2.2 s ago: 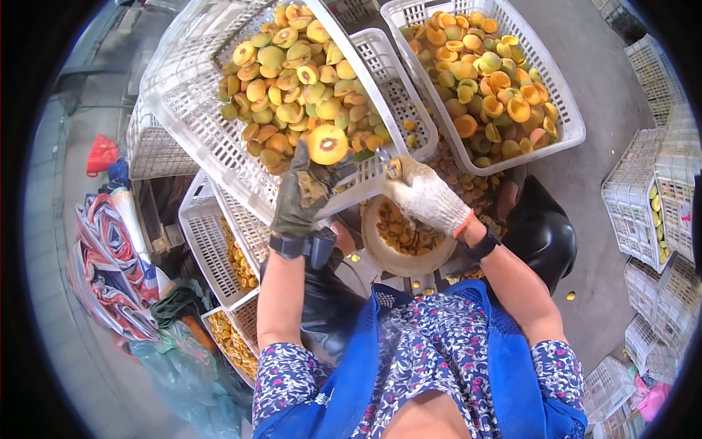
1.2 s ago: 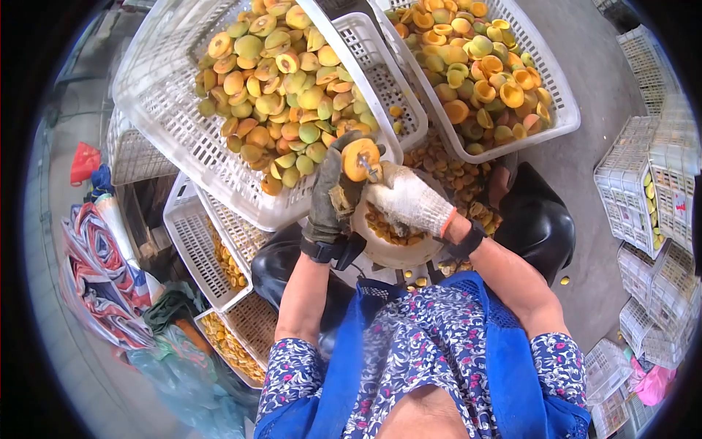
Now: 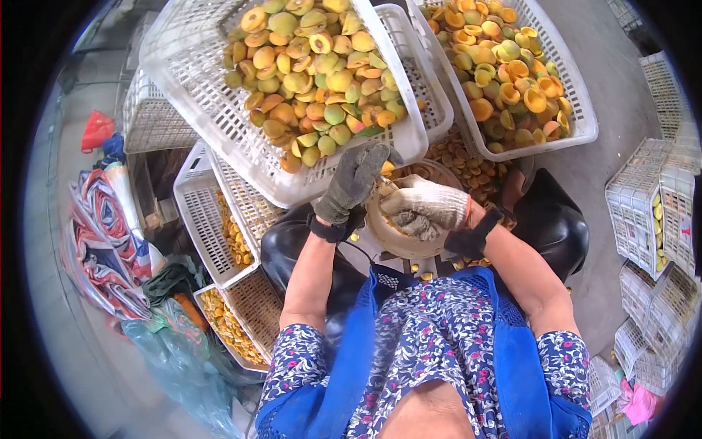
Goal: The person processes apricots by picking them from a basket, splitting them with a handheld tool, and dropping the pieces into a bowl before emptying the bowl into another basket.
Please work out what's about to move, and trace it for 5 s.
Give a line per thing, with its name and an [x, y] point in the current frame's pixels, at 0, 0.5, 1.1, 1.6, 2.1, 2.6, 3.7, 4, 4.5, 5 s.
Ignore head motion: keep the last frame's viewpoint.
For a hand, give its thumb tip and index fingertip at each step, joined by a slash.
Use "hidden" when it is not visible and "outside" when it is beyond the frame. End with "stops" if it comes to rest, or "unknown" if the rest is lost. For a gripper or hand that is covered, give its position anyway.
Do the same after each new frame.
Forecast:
metal pitting tool: [384, 184] [394, 202] [408, 174] [399, 141] [392, 150] [400, 157] [411, 188] [413, 184] [411, 175] [401, 158]
yellow-orange apricot half: [385, 169] [342, 101] hidden hidden hidden hidden hidden hidden hidden hidden
orange apricot half: hidden hidden [284, 113] [379, 130] [383, 142] [389, 149] [386, 48] hidden hidden hidden
left hand: [384, 156]/[393, 163] [299, 100]/[325, 88] [294, 123]/[277, 107] [362, 137]/[370, 106] [374, 129]/[390, 115] [386, 143]/[388, 127] [303, 80]/[321, 73] [291, 106]/[261, 89] [306, 122]/[291, 104] [312, 129]/[298, 110]
right hand: [387, 200]/[388, 204] [411, 215]/[413, 208] [414, 192]/[413, 180] [404, 168]/[405, 156] [404, 177]/[402, 170] [404, 179]/[406, 166] [418, 202]/[418, 194] [422, 204]/[420, 194] [417, 194]/[413, 180] [403, 182]/[405, 162]

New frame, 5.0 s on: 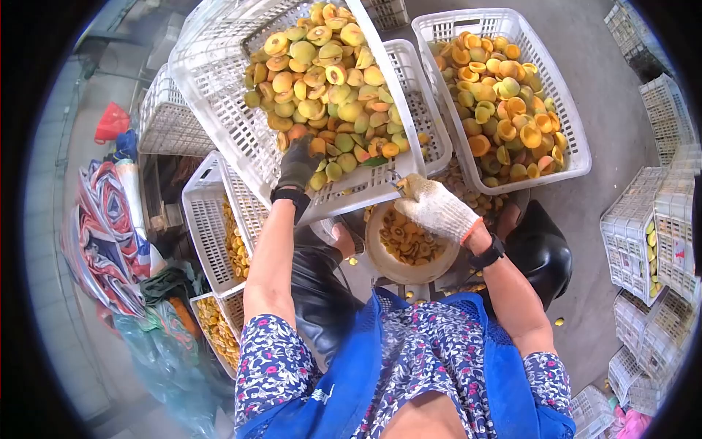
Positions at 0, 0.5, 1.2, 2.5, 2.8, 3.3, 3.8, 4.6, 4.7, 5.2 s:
metal pitting tool: [400, 188] [403, 174] [402, 164] [407, 168] [400, 168] [408, 186] [410, 191] [401, 212] [410, 244] [406, 223]
orange apricot half: hidden [324, 138] [389, 156] [387, 151] [389, 162] [394, 175] [400, 183] [404, 197] [370, 179] [433, 46]
left hand: [321, 154]/[310, 136] [337, 148]/[323, 130] [375, 155]/[384, 137] [375, 149]/[386, 129] [365, 149]/[390, 141] [373, 159]/[396, 157] [389, 165]/[413, 163] [402, 178]/[418, 186] [366, 163]/[383, 165] [317, 126]/[313, 113]
right hand: [401, 210]/[404, 192] [399, 197]/[403, 179] [403, 192]/[403, 183] [418, 191]/[413, 182] [415, 193]/[408, 185] [419, 208]/[416, 203] [405, 209]/[408, 213] [402, 235]/[407, 246] [415, 255]/[421, 255] [412, 240]/[413, 232]

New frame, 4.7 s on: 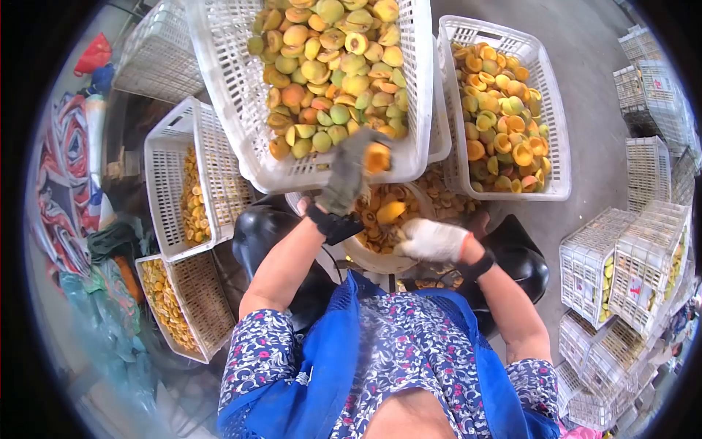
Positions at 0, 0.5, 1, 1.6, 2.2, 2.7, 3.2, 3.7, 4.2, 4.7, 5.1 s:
metal pitting tool: [397, 233] [396, 211] [404, 175] [399, 158] [401, 181] [411, 173] [394, 194] [399, 224] [406, 199] [387, 166] [395, 162]
orange apricot half: [376, 158] [464, 47] hidden hidden hidden hidden hidden hidden hidden hidden hidden
orange apricot half: hidden hidden [338, 95] [398, 149] [397, 170] [405, 165] [398, 179] [326, 141] hidden hidden hidden
left hand: [378, 141]/[392, 147] [321, 90]/[320, 76] [337, 88]/[333, 82] [381, 119]/[409, 127] [388, 141]/[410, 160] [397, 147]/[413, 148] [401, 151]/[413, 174] [307, 115]/[328, 117] [317, 133]/[314, 115] [374, 121]/[394, 120] [375, 124]/[398, 130]
right hand: [402, 245]/[406, 246] [400, 229]/[400, 221] [405, 204]/[405, 188] [412, 189]/[409, 180] [407, 196]/[409, 192] [406, 192]/[402, 201] [394, 210]/[390, 200] [404, 238]/[406, 232] [412, 212]/[408, 207] [396, 197]/[393, 189] [401, 195]/[399, 186]

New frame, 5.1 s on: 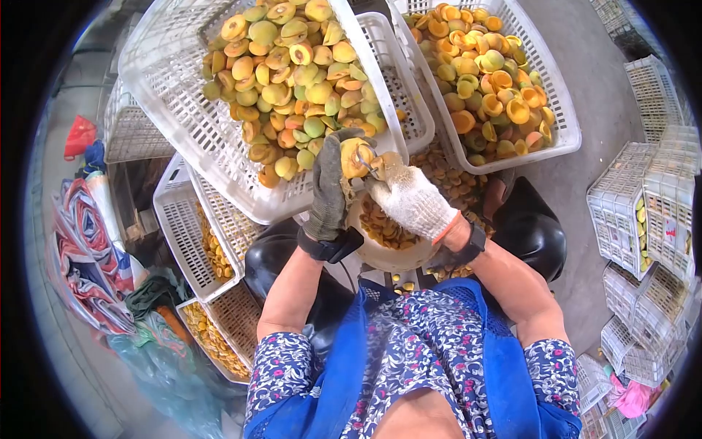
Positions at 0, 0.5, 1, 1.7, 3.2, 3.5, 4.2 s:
metal pitting tool: [371, 165] [375, 182] [377, 192] [395, 206] [389, 146] [377, 161] [384, 228]
yellow-green apricot half: [355, 157] [367, 174] [367, 180] [344, 85] hidden hidden hidden
orange apricot half: hidden hidden hidden hidden [376, 134] [368, 153] [325, 159]
left hand: [328, 138]/[358, 133] [354, 144]/[380, 154] [349, 145]/[376, 164] [287, 78]/[308, 69] [379, 146]/[367, 120] [342, 135]/[375, 130] [291, 142]/[322, 142]
right hand: [387, 196]/[382, 188] [381, 203]/[379, 193] [381, 211]/[377, 197] [404, 219]/[407, 211] [401, 174]/[396, 167] [385, 184]/[385, 177] [393, 241]/[394, 236]

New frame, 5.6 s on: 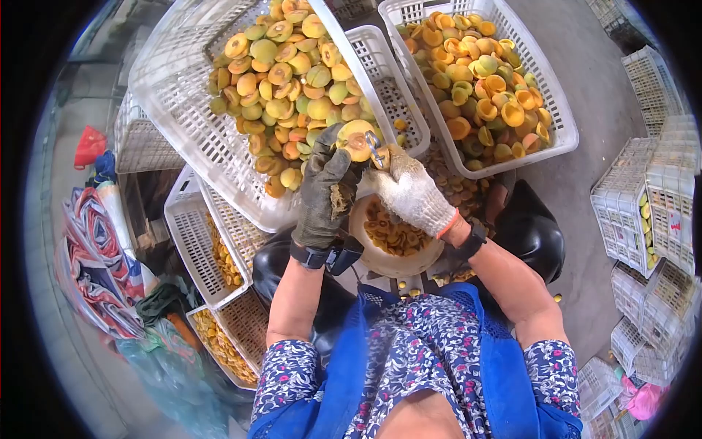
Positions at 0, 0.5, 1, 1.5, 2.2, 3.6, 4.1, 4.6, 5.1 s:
metal pitting tool: [375, 151] [377, 157] [364, 190] [378, 238] [385, 171] [359, 132] [343, 149] [347, 161] [351, 169]
yellow apricot half: [356, 140] [366, 142] [353, 179] [322, 180] hidden hidden hidden hidden hidden
yellow apricot half: hidden hidden hidden hidden [324, 83] [299, 144] [324, 144] [331, 151] [333, 165]
left hand: [344, 152]/[345, 128] [364, 156]/[355, 129] [332, 145]/[359, 159] [298, 153]/[325, 159] [329, 89]/[318, 72] [275, 145]/[302, 130] [301, 137]/[330, 125] [315, 142]/[341, 135] [307, 136]/[340, 142]
right hand: [375, 179]/[376, 166] [370, 179]/[373, 187] [365, 207]/[367, 203] [387, 250]/[383, 243] [386, 196]/[385, 179] [357, 160]/[355, 143] [361, 171]/[351, 161] [370, 185]/[360, 176] [366, 196]/[360, 187]

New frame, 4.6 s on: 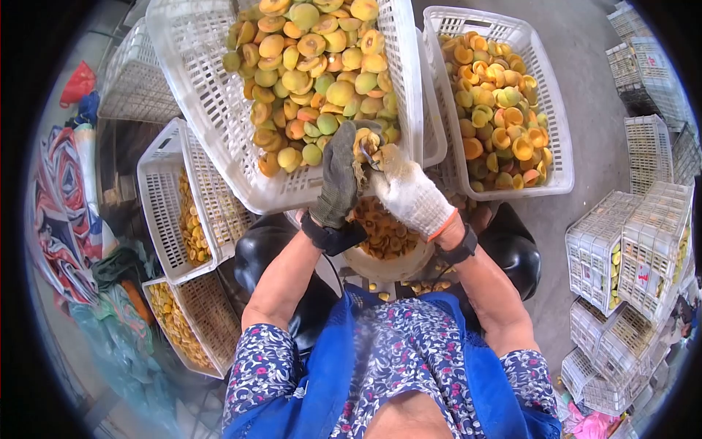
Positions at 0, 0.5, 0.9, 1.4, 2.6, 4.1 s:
metal pitting tool: [370, 157] [372, 167] [365, 190] hidden [410, 167] [393, 180]
yellow apricot half: [365, 144] [363, 158] [357, 183] [304, 143] hidden hidden
small orange apricot half: hidden hidden hidden hidden [361, 147] [383, 168]
left hand: [353, 130]/[377, 129] [344, 121]/[375, 137] [351, 129]/[369, 174] [283, 109]/[313, 113] [347, 147]/[360, 129] [370, 145]/[389, 155]
right hand: [388, 187]/[380, 175] [382, 198]/[377, 186] [364, 212]/[359, 208] [398, 256]/[398, 247] [403, 184]/[402, 182] [382, 192]/[375, 201]

